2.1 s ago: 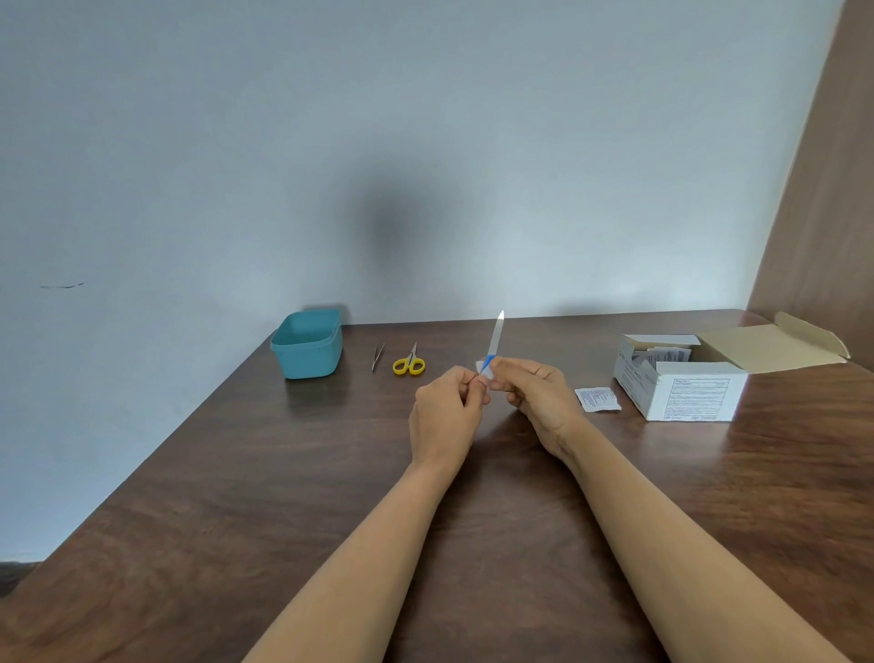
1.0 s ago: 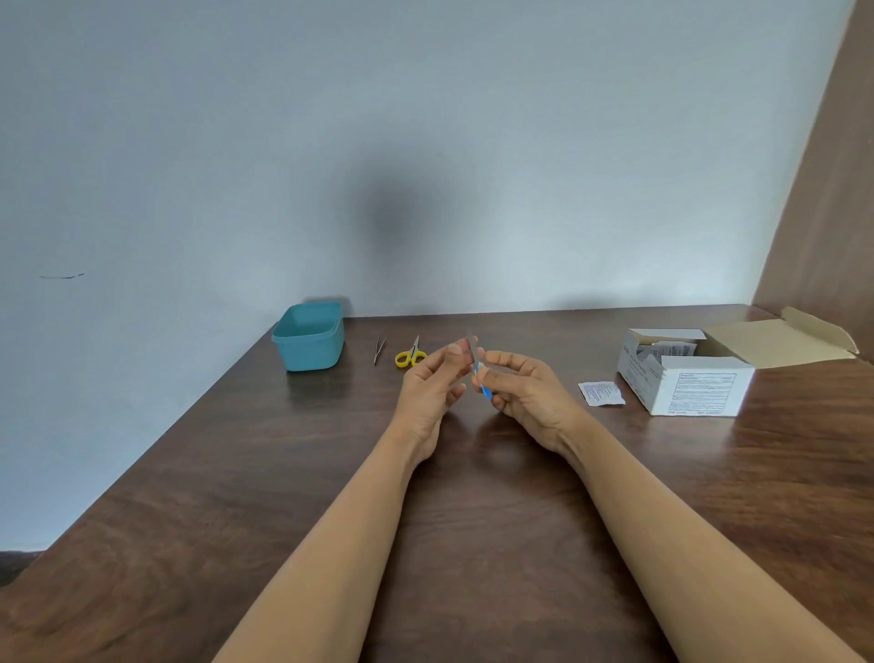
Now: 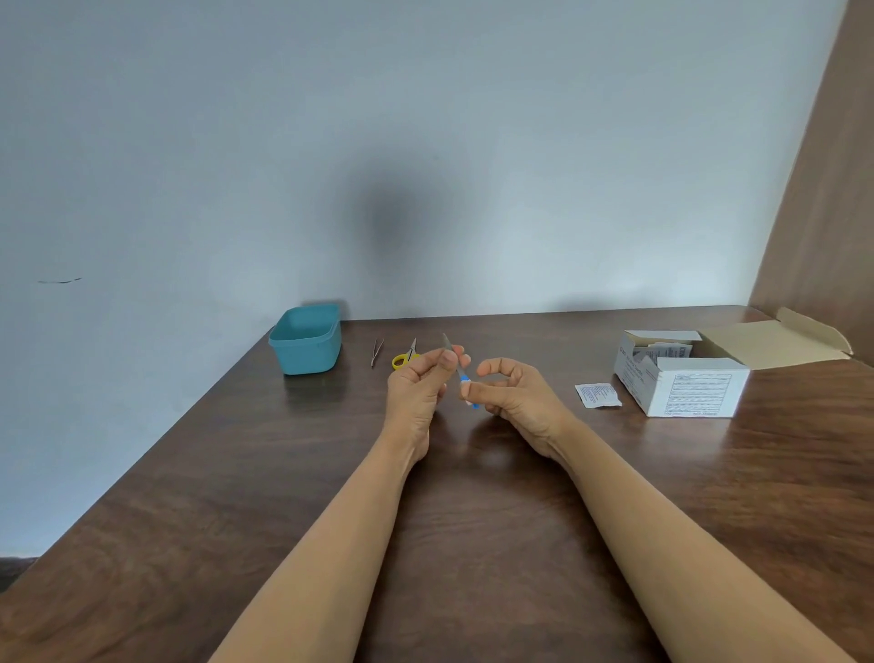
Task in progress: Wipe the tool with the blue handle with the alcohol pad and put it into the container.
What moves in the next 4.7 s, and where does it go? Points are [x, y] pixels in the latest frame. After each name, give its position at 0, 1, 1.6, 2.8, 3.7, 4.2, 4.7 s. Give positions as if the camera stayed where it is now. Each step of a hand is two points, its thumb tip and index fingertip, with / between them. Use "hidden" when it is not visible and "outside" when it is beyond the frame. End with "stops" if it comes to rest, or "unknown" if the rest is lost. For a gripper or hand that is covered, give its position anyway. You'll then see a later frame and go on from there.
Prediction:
metal nail file with blue handle: [460, 370] [447, 365] [446, 362] [427, 364] [459, 371] [454, 382] [438, 368]
small white alcohol pad: [466, 390] [457, 392] [457, 394] [445, 394] [462, 382] [454, 389] [449, 396]
left hand: [455, 353]/[458, 351] [448, 351]/[447, 348] [448, 347]/[447, 346] [425, 349]/[422, 348] [459, 353]/[456, 353] [450, 360]/[446, 363] [435, 353]/[434, 354]
right hand: [457, 393]/[474, 374] [453, 390]/[466, 379] [453, 392]/[465, 384] [453, 389]/[468, 393] [458, 390]/[500, 380] [444, 399]/[485, 392] [443, 404]/[481, 397]

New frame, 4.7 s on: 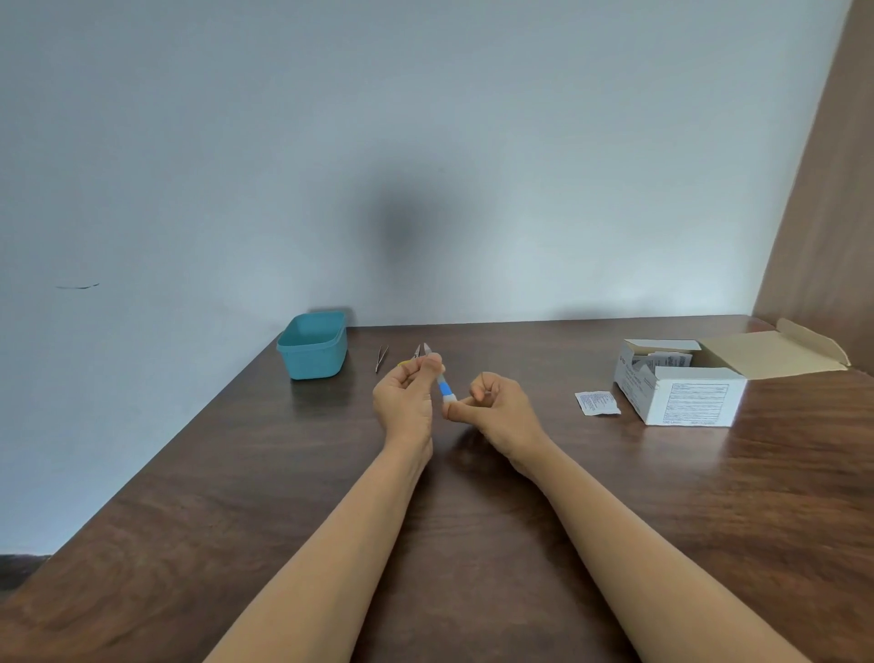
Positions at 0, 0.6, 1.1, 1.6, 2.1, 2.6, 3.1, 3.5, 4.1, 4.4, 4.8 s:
metal nail file with blue handle: [438, 375] [466, 379] [491, 364] [501, 371] [510, 383] [491, 376] [501, 390] [381, 342] hidden hidden hidden
small white alcohol pad: [449, 402] [467, 383] [490, 363] [498, 361] [524, 354] [493, 366] [524, 357] [465, 362] [400, 357] stops
left hand: [436, 360]/[435, 360] [467, 360]/[464, 361] [478, 363]/[494, 382] [494, 374]/[506, 390] [504, 394]/[512, 413] [487, 378]/[499, 392] [496, 397]/[504, 417] [380, 346]/[385, 363] [286, 318]/[270, 328] [295, 330]/[282, 320] [306, 339]/[291, 334]
right hand: [443, 410]/[480, 403] [459, 386]/[499, 392] [488, 365]/[518, 379] [497, 360]/[529, 371] [525, 346]/[544, 361] [486, 373]/[518, 374] [526, 352]/[531, 360] [468, 353]/[483, 364] [398, 349]/[413, 351] stops

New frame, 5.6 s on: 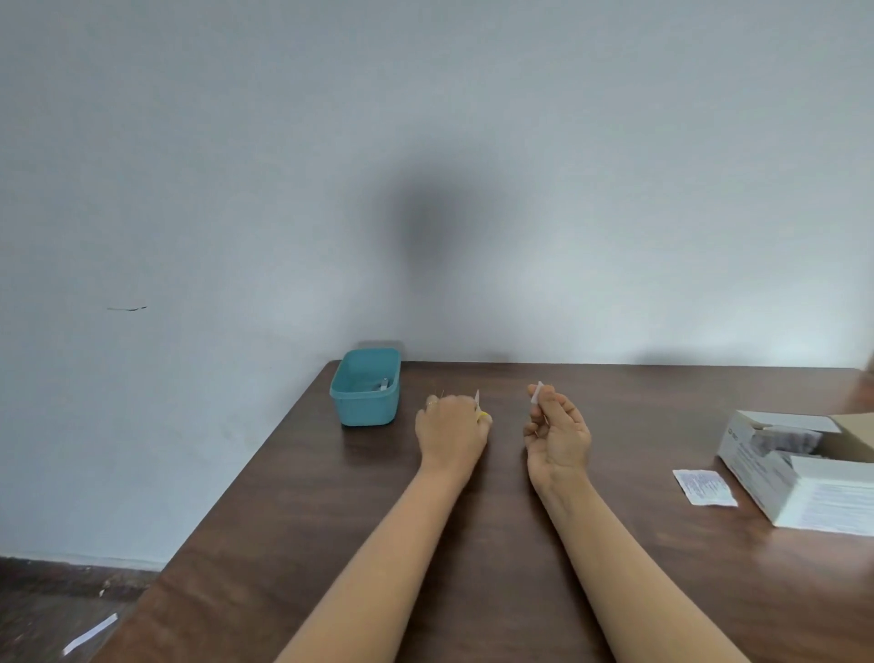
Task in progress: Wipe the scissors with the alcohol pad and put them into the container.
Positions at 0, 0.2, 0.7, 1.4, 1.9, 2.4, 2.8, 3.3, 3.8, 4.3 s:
small white alcohol pad: [537, 392] [541, 392] [542, 413] [551, 470] [557, 476] [567, 459] [580, 454] [578, 445] stops
small scissors with yellow handles: [478, 407] [480, 411] [506, 432] [544, 443] [506, 452] [506, 440] [511, 421] [557, 440] stops
left hand: [482, 405]/[470, 406] [491, 419]/[474, 421] [475, 430]/[487, 439] [510, 458]/[521, 461] [450, 432]/[460, 434] [542, 460]/[564, 464] [530, 453]/[541, 482] [556, 474]/[554, 507] [554, 473]/[551, 505] [553, 471]/[550, 500]
right hand: [536, 389]/[548, 395] [539, 388]/[552, 394] [540, 407]/[549, 411] [547, 461]/[561, 462] [550, 464]/[564, 470] [561, 458]/[574, 457] [576, 453]/[594, 449] [583, 448]/[584, 439] stops

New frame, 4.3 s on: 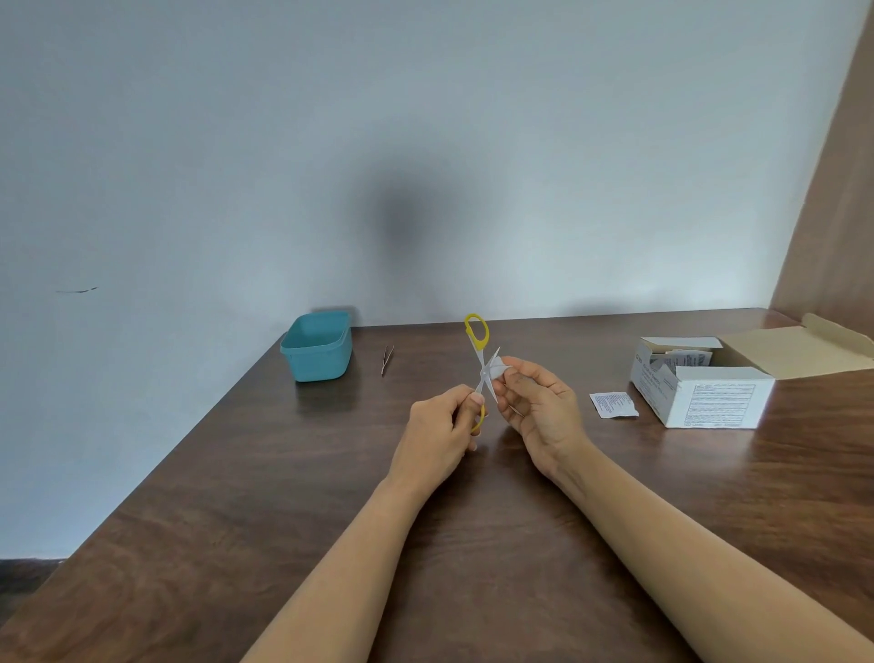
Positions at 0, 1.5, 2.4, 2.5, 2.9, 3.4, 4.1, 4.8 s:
small white alcohol pad: [494, 368] [499, 371] [507, 367] [507, 366] [505, 370] [496, 377] [509, 371] [517, 365]
small scissors with yellow handles: [483, 370] [499, 377] [501, 376] [501, 377] [498, 377] [491, 378] [503, 379] [507, 379]
left hand: [474, 392]/[474, 419] [489, 402]/[483, 421] [492, 402]/[484, 422] [493, 404]/[484, 423] [488, 402]/[479, 425] [485, 399]/[477, 424] [492, 403]/[482, 425] [492, 403]/[484, 425]
right hand: [503, 374]/[500, 362] [494, 369]/[495, 375] [506, 366]/[505, 362] [506, 364]/[505, 365] [503, 368]/[499, 367] [492, 373]/[491, 378] [507, 368]/[505, 368] [515, 364]/[515, 361]

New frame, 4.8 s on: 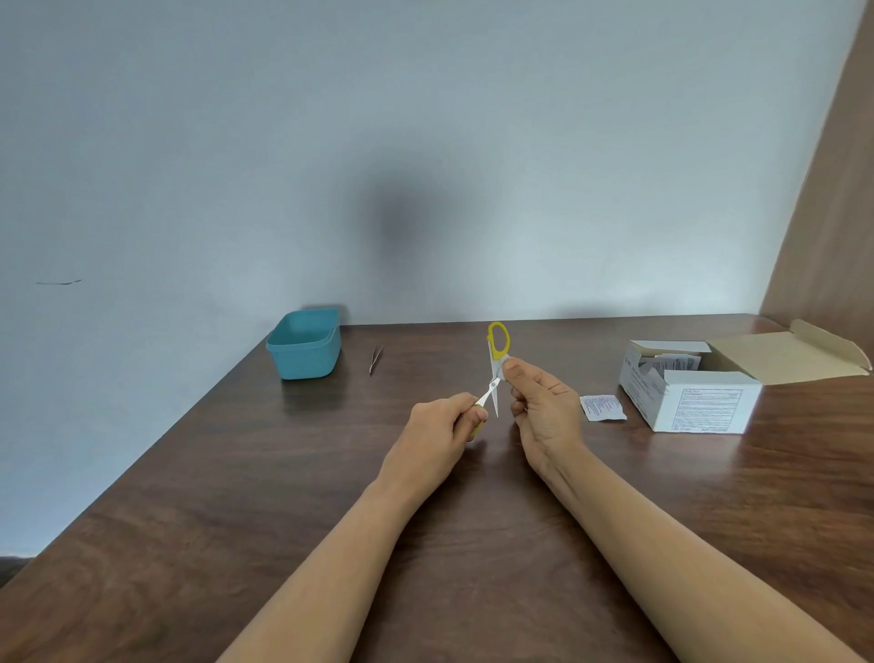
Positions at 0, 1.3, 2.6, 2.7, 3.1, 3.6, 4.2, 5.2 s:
small white alcohol pad: [505, 366] [481, 375] [475, 393] [476, 395] [471, 394] [461, 404] [533, 357] [528, 361]
small scissors with yellow handles: [494, 380] [481, 370] [479, 373] [479, 373] [476, 370] [452, 357] [480, 375] [483, 385]
left hand: [479, 404]/[471, 426] [470, 391]/[470, 412] [463, 399]/[467, 410] [463, 400]/[469, 412] [461, 397]/[468, 406] [442, 384]/[453, 391] [445, 385]/[466, 389] [448, 388]/[466, 389]
right hand: [503, 365]/[503, 362] [485, 371]/[484, 369] [477, 386]/[468, 394] [481, 386]/[467, 394] [474, 385]/[468, 392] [459, 400]/[458, 404] [535, 357]/[532, 355] [528, 357]/[522, 355]

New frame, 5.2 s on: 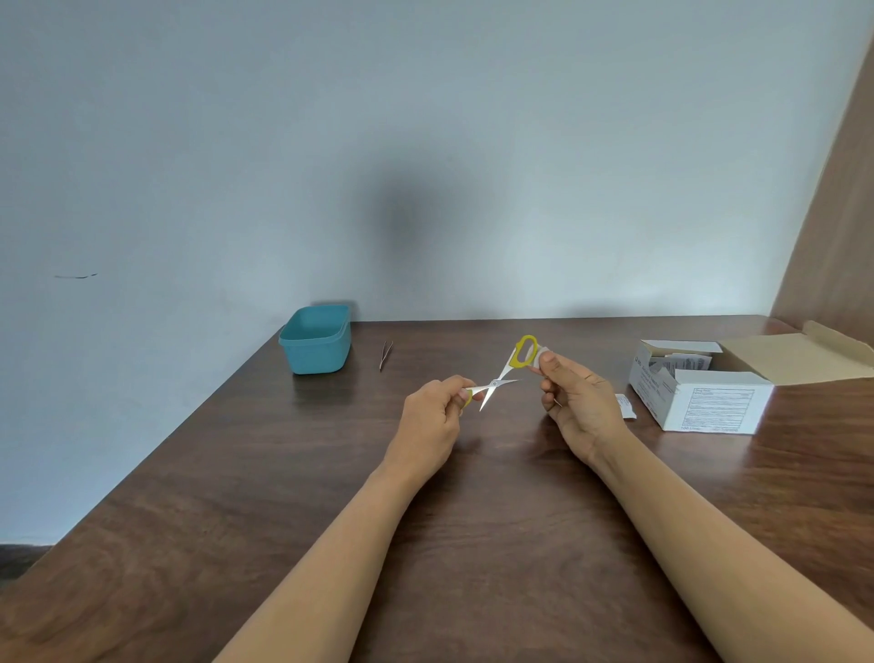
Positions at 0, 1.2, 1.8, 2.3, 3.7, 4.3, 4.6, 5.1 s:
small white alcohol pad: [539, 360] [490, 379] [478, 412] [479, 421] [488, 396] [493, 385] [518, 368] [523, 377]
small scissors with yellow handles: [494, 383] [490, 405] [473, 406] [465, 398] [489, 405] [496, 407] [506, 407] [468, 392]
left hand: [459, 385]/[477, 386] [462, 375]/[471, 372] [451, 371]/[458, 366] [436, 366]/[440, 360] [464, 376]/[468, 376] [468, 381]/[472, 380] [472, 379]/[477, 380] [429, 369]/[430, 366]
right hand: [539, 356]/[533, 353] [491, 375]/[485, 381] [475, 408]/[473, 416] [475, 415]/[477, 424] [482, 387]/[480, 397] [491, 386]/[481, 387] [512, 364]/[509, 374] [519, 370]/[516, 382]

